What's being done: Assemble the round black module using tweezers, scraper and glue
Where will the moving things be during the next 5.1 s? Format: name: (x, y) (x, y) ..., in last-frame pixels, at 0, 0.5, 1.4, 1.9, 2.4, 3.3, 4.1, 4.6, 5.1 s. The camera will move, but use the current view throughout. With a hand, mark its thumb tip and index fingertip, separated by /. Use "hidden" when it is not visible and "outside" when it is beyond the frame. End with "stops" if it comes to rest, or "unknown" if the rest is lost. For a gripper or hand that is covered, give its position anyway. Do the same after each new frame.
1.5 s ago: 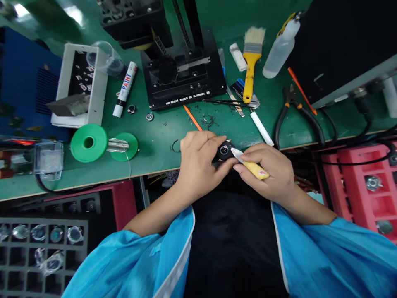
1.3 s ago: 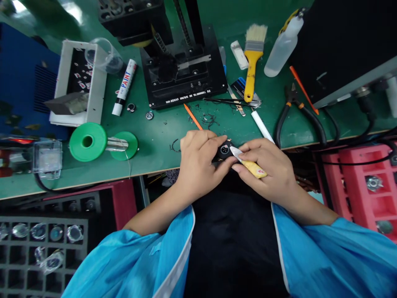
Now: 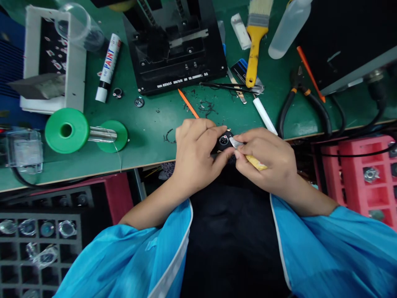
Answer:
yellow-handled scraper blade: (249, 157) (251, 157) (250, 157) (249, 156) (250, 157) (233, 144) stops

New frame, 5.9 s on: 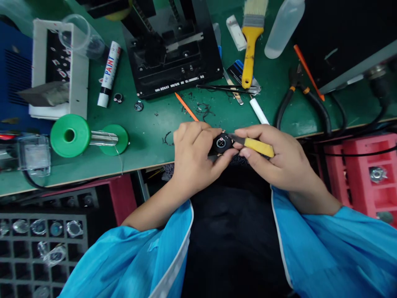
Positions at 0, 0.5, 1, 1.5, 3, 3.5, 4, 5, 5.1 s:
round black module: (221, 142) (221, 143) (222, 143) (221, 143) (221, 143) (221, 143) (215, 142) (179, 74) (176, 72)
yellow-handled scraper blade: (252, 145) (250, 153) (250, 154) (248, 157) (248, 154) (250, 152) (241, 128) (222, 121) (222, 121)
white eraser in sleeve: (236, 33) (236, 33) (236, 33) (236, 33) (236, 33) (236, 33) (236, 33) (223, 24) (211, 25)
left hand: (235, 149)/(224, 135) (236, 149)/(225, 135) (235, 149)/(225, 135) (233, 149)/(225, 135) (235, 149)/(225, 135) (236, 150)/(226, 134) (229, 148)/(217, 134) (194, 98)/(187, 55) (192, 94)/(187, 53)
right hand: (243, 150)/(233, 138) (239, 154)/(236, 151) (240, 155)/(235, 154) (239, 155)/(236, 160) (237, 153)/(236, 160) (237, 151)/(234, 155) (233, 132)/(224, 125) (230, 37)/(218, 12) (222, 40)/(206, 18)

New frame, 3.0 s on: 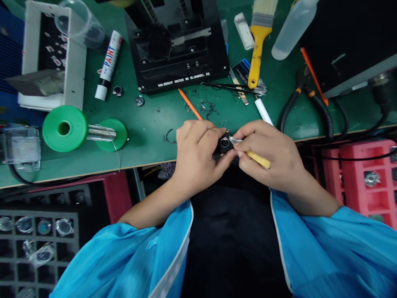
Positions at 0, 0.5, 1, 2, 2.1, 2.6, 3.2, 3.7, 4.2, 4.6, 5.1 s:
round black module: (225, 143) (225, 143) (219, 142) (187, 69) (184, 68) (179, 67) (183, 72) (181, 71) (185, 73) (187, 72) (193, 79)
yellow-handled scraper blade: (252, 155) (254, 153) (245, 128) (225, 120) stops
white eraser in sleeve: (244, 31) (244, 31) (244, 31) (234, 24) (224, 25) (211, 49) (211, 60) (210, 62) (213, 60) (214, 64) (212, 61)
left hand: (238, 149)/(229, 134) (239, 150)/(230, 134) (232, 148)/(222, 133) (202, 95)/(196, 51) (200, 92)/(196, 49) (197, 83)/(186, 53) (200, 87)/(191, 61) (202, 87)/(191, 60) (203, 87)/(193, 60) (205, 89)/(194, 61) (209, 93)/(198, 66)
right hand: (241, 154)/(240, 160) (241, 152)/(239, 155) (238, 132)/(229, 125) (238, 36)/(228, 9) (231, 38)/(216, 14) (209, 61)/(192, 55) (203, 67)/(193, 69) (205, 69)/(195, 72) (205, 68)/(196, 71) (206, 73)/(196, 75) (204, 70)/(200, 74)

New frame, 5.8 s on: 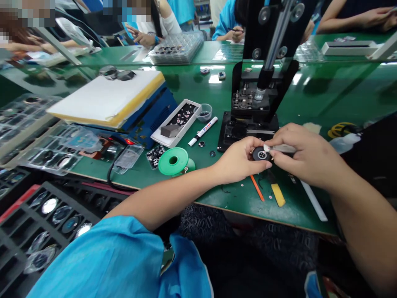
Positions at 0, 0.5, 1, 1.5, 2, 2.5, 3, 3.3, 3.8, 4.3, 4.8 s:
round black module: (261, 155) (256, 144) stops
white eraser in sleeve: (279, 149) (280, 137) (280, 140) (279, 141) (278, 143) (273, 145) (287, 130) (286, 130) (285, 132) stops
left hand: (272, 166)/(265, 149) (263, 150)/(262, 137) (263, 149)/(257, 136) (265, 151)/(263, 138) (267, 151)/(264, 140) (269, 152)/(264, 141) (272, 150)/(262, 138) (270, 150)/(262, 139) (270, 151)/(261, 139) (270, 150)/(261, 138) (264, 142)/(260, 139)
right hand: (273, 153)/(267, 151) (275, 140)/(272, 133) (276, 144)/(268, 134) (275, 143)/(264, 138) (272, 145)/(261, 143) (271, 145)/(261, 145) (283, 133)/(279, 122) (281, 133)/(277, 123) (280, 134)/(276, 124) (279, 136)/(275, 126) (278, 137)/(273, 130)

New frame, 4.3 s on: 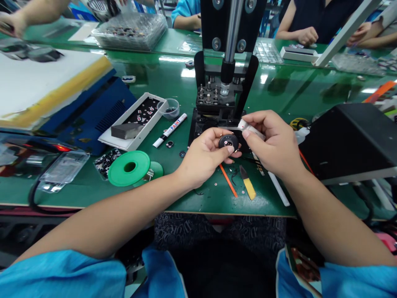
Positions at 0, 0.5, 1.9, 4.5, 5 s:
round black module: (228, 143) (227, 143) (128, 210) hidden hidden
white eraser in sleeve: (251, 129) (250, 131) (240, 138) (244, 135) (242, 135)
left hand: (239, 147)/(231, 136) (233, 139)/(229, 137) (140, 212)/(131, 195) unknown
right hand: (247, 133)/(242, 124) (245, 134)/(240, 127) (238, 140)/(236, 137) (238, 140)/(247, 138) (238, 138)/(245, 138)

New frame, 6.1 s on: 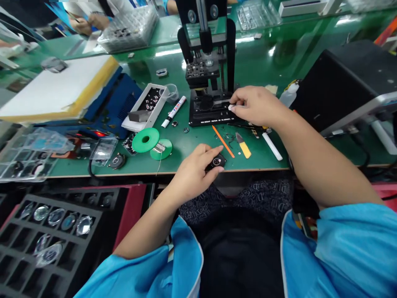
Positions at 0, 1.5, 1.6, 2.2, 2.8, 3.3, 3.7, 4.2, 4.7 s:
white eraser in sleeve: (234, 107) (238, 108) (238, 107) (242, 106) (285, 135) (282, 137) (282, 140) (290, 140) (284, 140)
round black module: (217, 162) (213, 154) (213, 154) (217, 161) (216, 159) (225, 160) stops
white plastic stick: (272, 147) (272, 147) (272, 147) (272, 147) (272, 147) (272, 147) (272, 147) (277, 156) (244, 120)
left hand: (219, 166)/(224, 148) (202, 227)/(269, 278) (208, 239)/(252, 241) (213, 169)/(228, 155) (218, 170)/(226, 152) (239, 172)/(225, 152) (231, 143)/(232, 134) (278, 150)/(273, 151) (249, 130)/(248, 119)
right hand: (233, 108)/(229, 106) (233, 110)/(232, 106) (234, 110)/(231, 106) (238, 108)/(233, 105) (279, 136)/(274, 130) (281, 138)/(276, 133) (281, 138)/(277, 135) (290, 136)/(285, 133) (321, 156)/(322, 147)

